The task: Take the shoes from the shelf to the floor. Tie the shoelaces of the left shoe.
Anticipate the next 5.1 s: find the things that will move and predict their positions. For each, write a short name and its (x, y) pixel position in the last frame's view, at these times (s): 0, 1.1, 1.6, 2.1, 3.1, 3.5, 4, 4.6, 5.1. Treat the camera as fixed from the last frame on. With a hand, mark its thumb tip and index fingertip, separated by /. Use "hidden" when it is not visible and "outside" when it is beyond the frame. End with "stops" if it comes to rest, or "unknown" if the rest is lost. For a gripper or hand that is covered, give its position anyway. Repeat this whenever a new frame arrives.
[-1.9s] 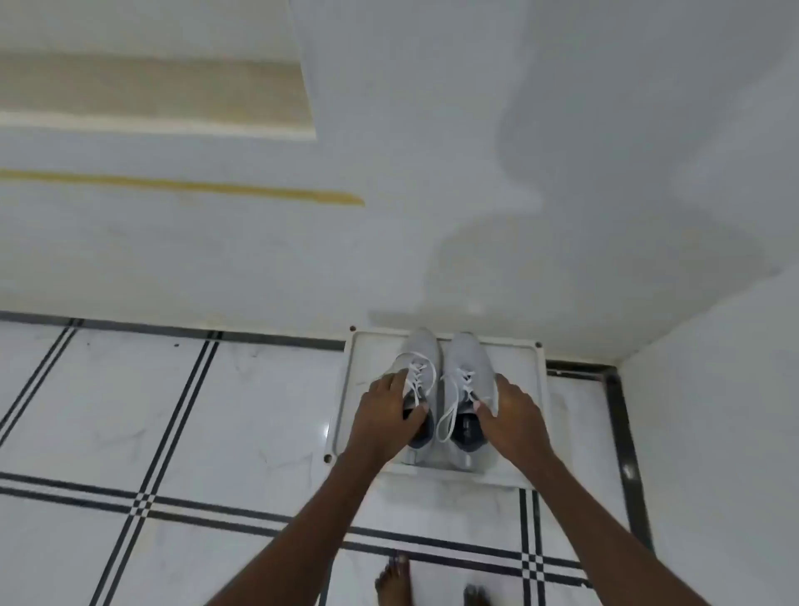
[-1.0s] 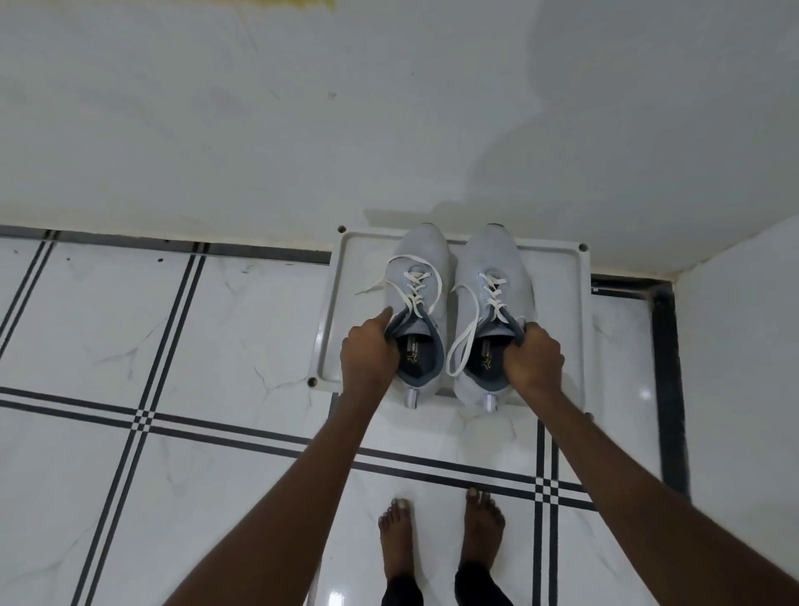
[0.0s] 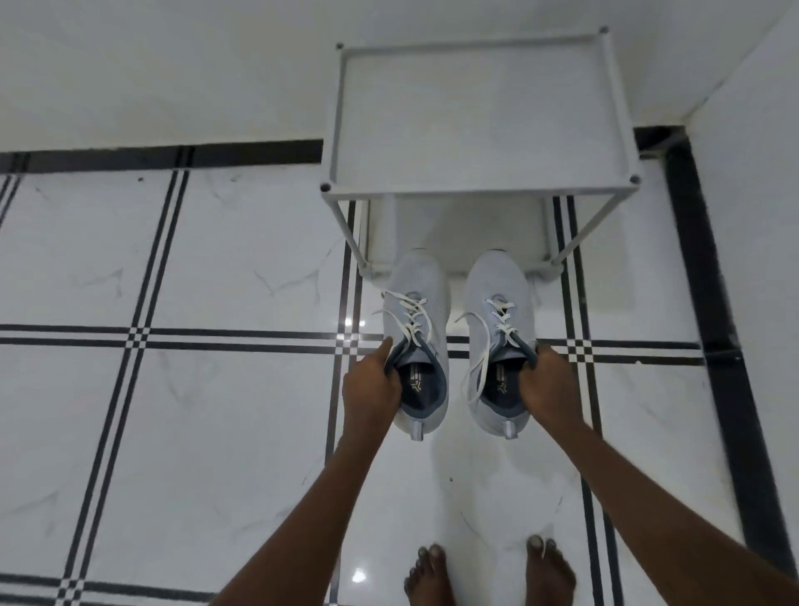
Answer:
grey sneaker with white laces: (417, 340) (402, 362) (405, 355) (395, 359) (391, 368) stops
grey sneaker with white laces: (501, 340) (469, 367) stops
left hand: (385, 367)/(388, 336) (389, 369)/(387, 348) (341, 370)/(337, 364) (383, 369)/(377, 362) (363, 376)/(366, 379) (359, 345)/(364, 339) (396, 351)/(397, 352) (379, 349)/(385, 345) (345, 352)/(352, 347)
right hand: (534, 370)/(532, 365) (417, 373)/(404, 354) (422, 350)/(415, 349) (439, 337)/(446, 338) (418, 363)/(423, 375) (413, 348)/(416, 351) (397, 329)/(390, 329) (388, 353)/(377, 355) (419, 329)/(419, 336)

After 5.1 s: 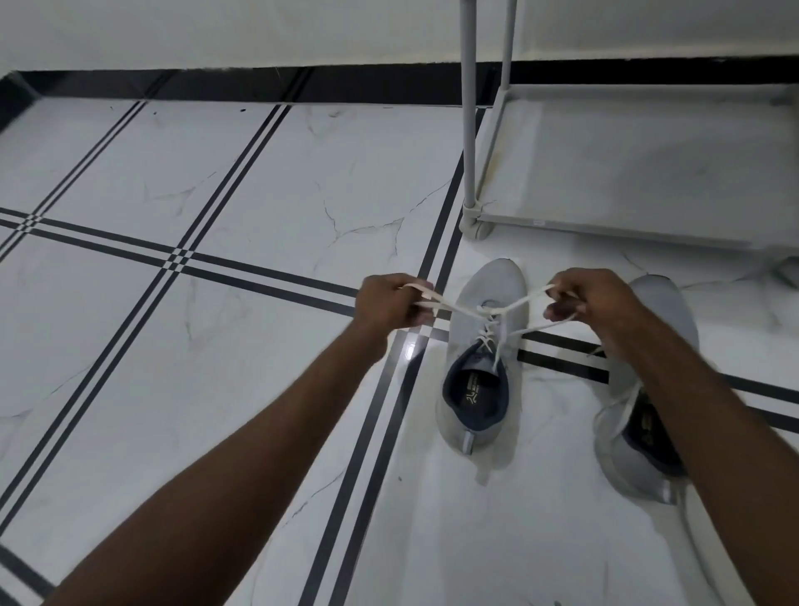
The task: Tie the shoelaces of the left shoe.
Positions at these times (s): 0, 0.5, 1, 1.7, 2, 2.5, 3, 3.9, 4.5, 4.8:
grey sneaker with white laces: (483, 350) (483, 351) (484, 349) (485, 352) (466, 348) (461, 348) (498, 363) stops
left hand: (415, 297)/(428, 291) (461, 332)/(451, 312) (470, 337)/(463, 331) (424, 348)/(423, 362) (427, 304)/(432, 317) (460, 312)/(475, 309) (493, 334)/(503, 333) (511, 346)/(503, 339) (450, 341)/(448, 342) (423, 371)/(444, 377)
right hand: (554, 289)/(552, 299) (528, 335)/(521, 319) (497, 331)/(501, 339) (546, 347)/(554, 371) (547, 319)/(543, 336) (496, 322)/(475, 312) (507, 331)/(493, 319) (530, 343)/(500, 336) (540, 344)/(548, 350) (553, 349)/(541, 355)

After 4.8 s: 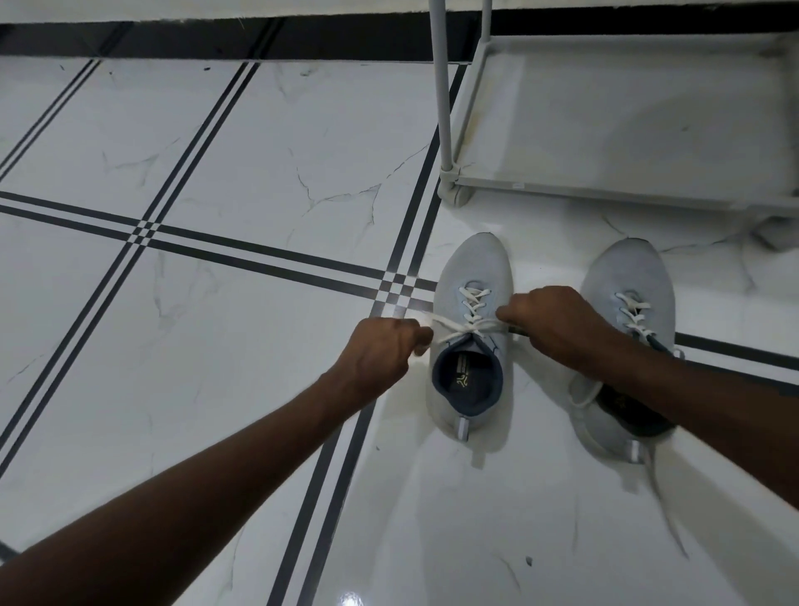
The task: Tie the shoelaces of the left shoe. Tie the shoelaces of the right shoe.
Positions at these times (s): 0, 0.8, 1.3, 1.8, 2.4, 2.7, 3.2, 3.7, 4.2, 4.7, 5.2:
grey sneaker with white laces: (630, 340) (630, 340) (630, 340) (633, 346) (668, 347) (670, 344) (656, 356) (692, 355) (691, 358) (688, 350) (684, 351)
left hand: (397, 342)/(420, 347) (461, 338)/(449, 314) (450, 348)/(435, 348) (512, 310)/(488, 308) (587, 346)/(576, 340) (626, 354)/(607, 351) (557, 331)/(560, 331) (662, 285)/(667, 283) (700, 303)/(693, 318) (647, 301)/(654, 283) (667, 283)/(673, 270)
right hand: (529, 317)/(518, 323) (502, 322)/(510, 339) (509, 336)/(498, 337) (591, 314)/(597, 303) (682, 355)/(690, 373) (703, 352)/(704, 377) (721, 375)/(740, 396) (744, 295)/(757, 308) (737, 257)/(748, 254) (698, 307)/(703, 342) (657, 296)/(634, 302)

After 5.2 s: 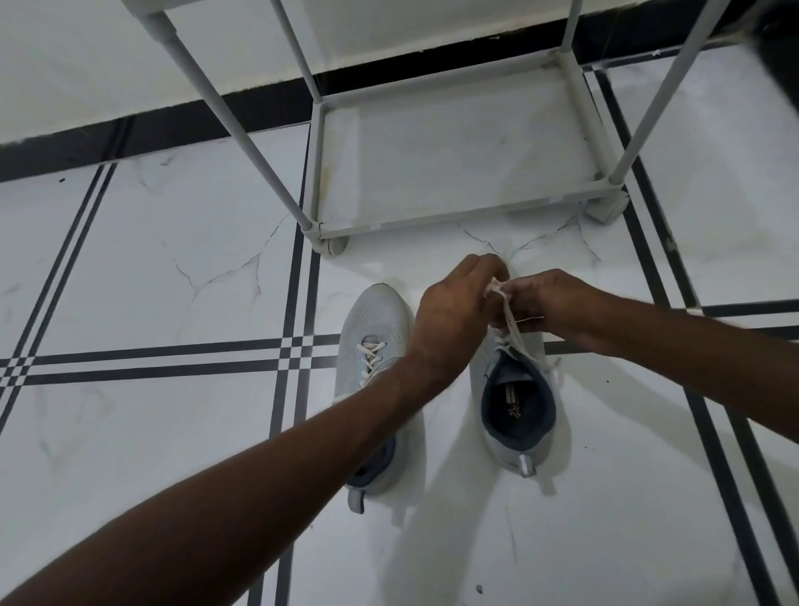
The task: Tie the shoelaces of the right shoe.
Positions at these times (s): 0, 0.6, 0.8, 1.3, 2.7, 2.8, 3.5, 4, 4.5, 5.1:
grey sneaker with white laces: (511, 359) (524, 348) (522, 349) (521, 349) (503, 370) (503, 373) (503, 368) (504, 369) (507, 368) (504, 358)
left hand: (499, 292)/(500, 279) (428, 345)/(426, 332) (421, 336)/(415, 322) (517, 351)/(506, 334) (451, 353)/(442, 370) (452, 338)/(450, 355) (495, 341)/(507, 327) (505, 336)/(512, 347) (492, 348)/(492, 343) (457, 359)/(444, 361)
right hand: (502, 303)/(488, 312) (562, 288)/(601, 310) (566, 316)/(612, 335) (544, 279)/(545, 302) (576, 347)/(568, 364) (563, 346)/(551, 359) (523, 342)/(500, 326) (503, 348)/(500, 327) (517, 340)/(505, 342) (562, 347)/(558, 359)

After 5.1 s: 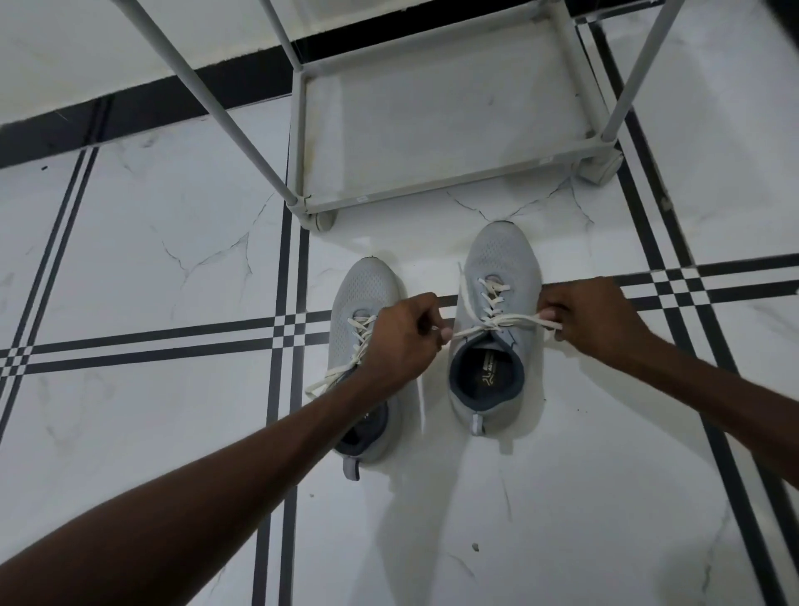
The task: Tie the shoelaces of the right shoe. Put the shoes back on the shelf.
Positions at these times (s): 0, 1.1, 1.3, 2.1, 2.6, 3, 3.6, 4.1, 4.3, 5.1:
grey sneaker with white laces: (361, 355) (361, 355) (361, 355) (361, 355) (361, 359) (383, 367) (342, 294) hidden hidden outside
grey sneaker with white laces: (494, 325) (485, 339) (485, 337) (488, 350) (489, 352) (471, 365) (488, 307) hidden hidden outside
left hand: (447, 328)/(434, 329) (471, 361)/(467, 329) (462, 356)/(459, 344) (461, 362)/(457, 356) (384, 383)/(345, 336) (381, 415)/(365, 379) (354, 387)/(352, 351) unknown
right hand: (553, 311)/(549, 323) (515, 344)/(501, 315) (512, 339)/(506, 337) (523, 345)/(523, 350) (500, 401)/(535, 378) (490, 401)/(508, 376) (531, 353)/(543, 341) unknown

